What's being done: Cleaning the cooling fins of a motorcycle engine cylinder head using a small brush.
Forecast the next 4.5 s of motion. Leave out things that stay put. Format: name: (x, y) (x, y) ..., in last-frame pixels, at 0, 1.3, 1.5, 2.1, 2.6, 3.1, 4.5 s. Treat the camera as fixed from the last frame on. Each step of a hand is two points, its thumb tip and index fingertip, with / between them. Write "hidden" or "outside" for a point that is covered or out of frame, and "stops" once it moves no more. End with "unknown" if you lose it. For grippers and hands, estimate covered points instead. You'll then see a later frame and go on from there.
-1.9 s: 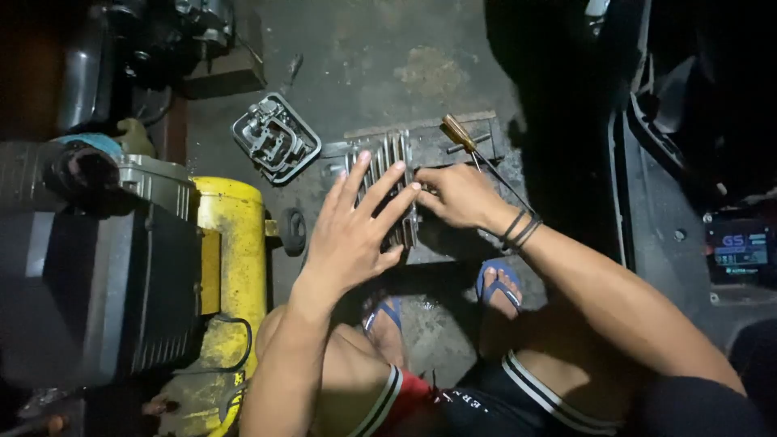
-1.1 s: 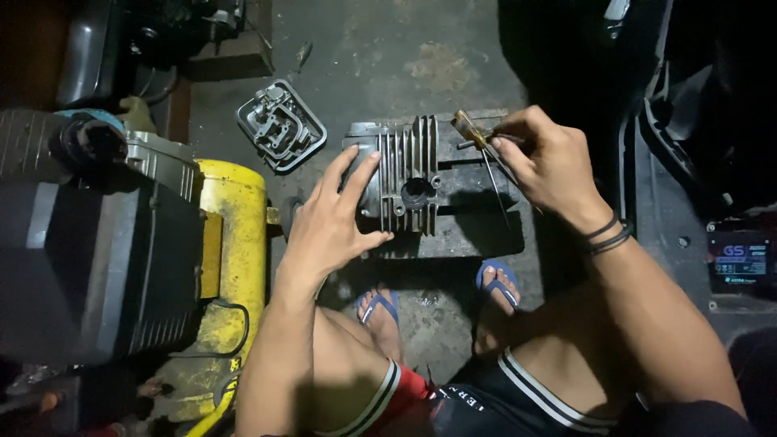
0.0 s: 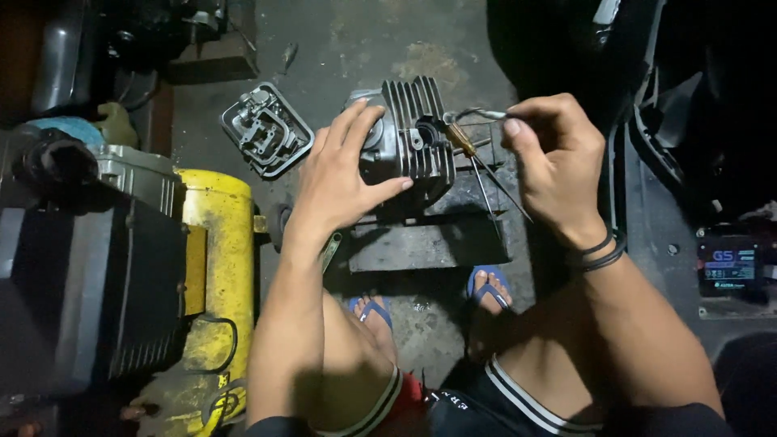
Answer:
finned metal cylinder head: (403, 143) (392, 157) (393, 159) (392, 165) stops
small bent wire brush: (483, 114) (423, 170) (423, 174) (423, 199) (429, 184) stops
left hand: (410, 185)/(383, 108) (400, 227)/(379, 151) (399, 228)/(379, 154) (396, 237)/(379, 161) stops
right hand: (511, 119)/(509, 110) (441, 175)/(427, 180) (444, 179)/(430, 183) (424, 208)/(416, 193) (440, 193)/(433, 180) (441, 191)/(435, 185) (435, 189)/(427, 182)

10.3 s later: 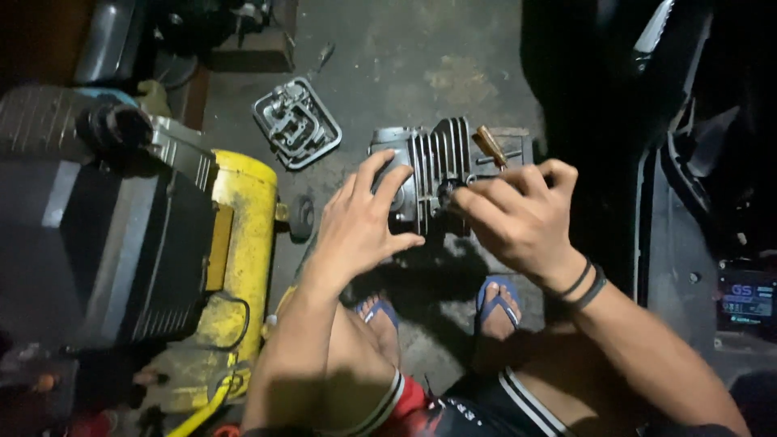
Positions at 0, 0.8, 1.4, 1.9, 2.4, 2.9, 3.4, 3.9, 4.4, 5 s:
right hand: (462, 196)/(457, 193) (457, 184)/(464, 185) (462, 178)/(463, 186) (459, 195)/(467, 187) (456, 189)/(462, 184) (454, 193)/(460, 187) (455, 191)/(463, 189) (455, 195)/(464, 192) (457, 190)/(464, 190) (463, 180)/(467, 185)

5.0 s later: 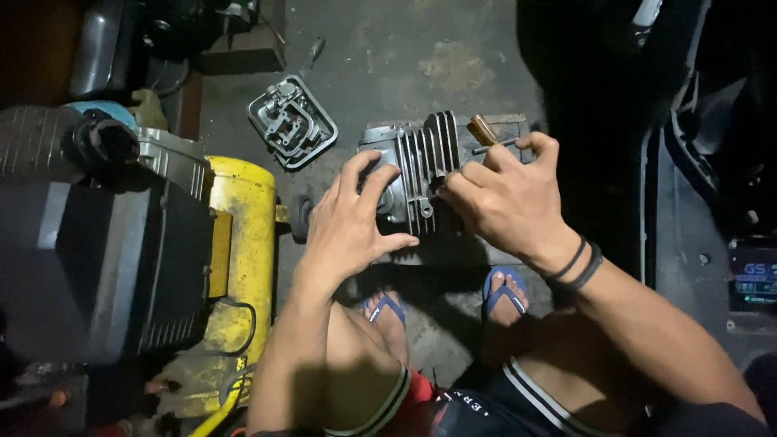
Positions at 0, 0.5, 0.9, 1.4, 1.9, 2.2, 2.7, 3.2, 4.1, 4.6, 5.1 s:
right hand: (449, 175)/(454, 180) (448, 174)/(452, 179) (449, 173)/(456, 178) (454, 175)/(458, 179) (453, 178)/(459, 180) (453, 182)/(456, 181) (449, 175)/(455, 179) (449, 178)/(456, 181) (466, 177)/(471, 187) (474, 173)/(477, 175) (468, 183)/(467, 180)

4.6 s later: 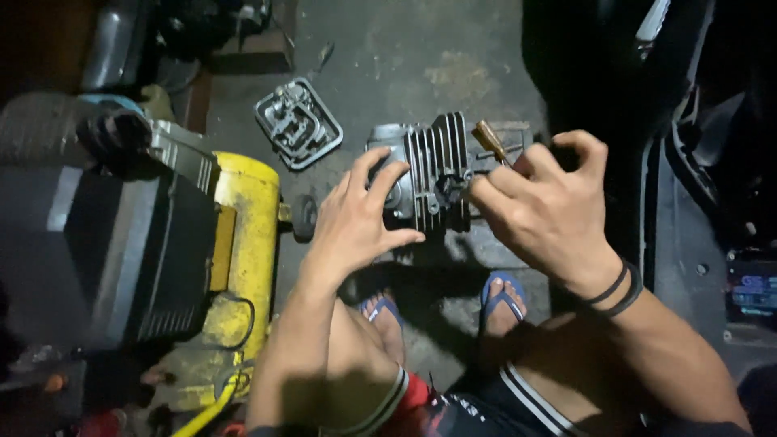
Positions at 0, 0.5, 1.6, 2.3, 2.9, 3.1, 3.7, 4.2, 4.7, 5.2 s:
finned metal cylinder head: (419, 172) (419, 176) (422, 150) (433, 144) (436, 139) (432, 141) stops
small bent wire brush: (461, 186) (456, 192) (610, 136) (569, 138) (509, 124) (497, 119) (470, 115) (469, 120) (457, 126) (461, 123)
left hand: (413, 239)/(404, 165) (413, 241)/(403, 167) (429, 195)/(416, 129) (440, 189)/(422, 116) (440, 177)/(426, 105) (436, 184)/(421, 111) (431, 189)/(418, 117) (432, 190)/(419, 117) (439, 189)/(419, 117) (440, 190)/(421, 119)
right hand: (485, 176)/(487, 178) (478, 186)/(477, 183) (644, 145)/(659, 133) (601, 150)/(612, 130) (526, 119)/(529, 107) (511, 114)/(515, 103) (478, 119)/(479, 101) (478, 118)/(474, 111) (469, 128)/(472, 116) (474, 117)/(476, 114)

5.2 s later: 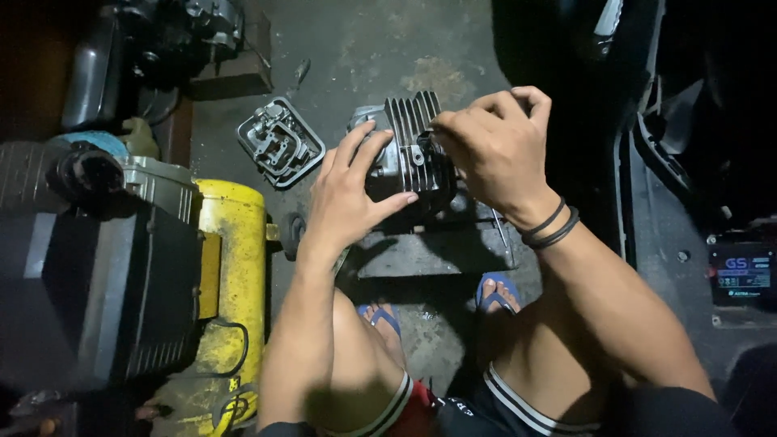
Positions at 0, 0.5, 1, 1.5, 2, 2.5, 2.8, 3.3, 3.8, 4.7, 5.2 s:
right hand: (441, 126)/(442, 123) (437, 131)/(435, 123) (442, 126)/(445, 121) (452, 141)/(452, 129) (441, 134)/(439, 121) (438, 127)/(435, 124) (436, 129)/(434, 124) (438, 122)/(437, 118) (440, 124)/(443, 119) (443, 121)/(442, 117) (436, 130)/(436, 123)

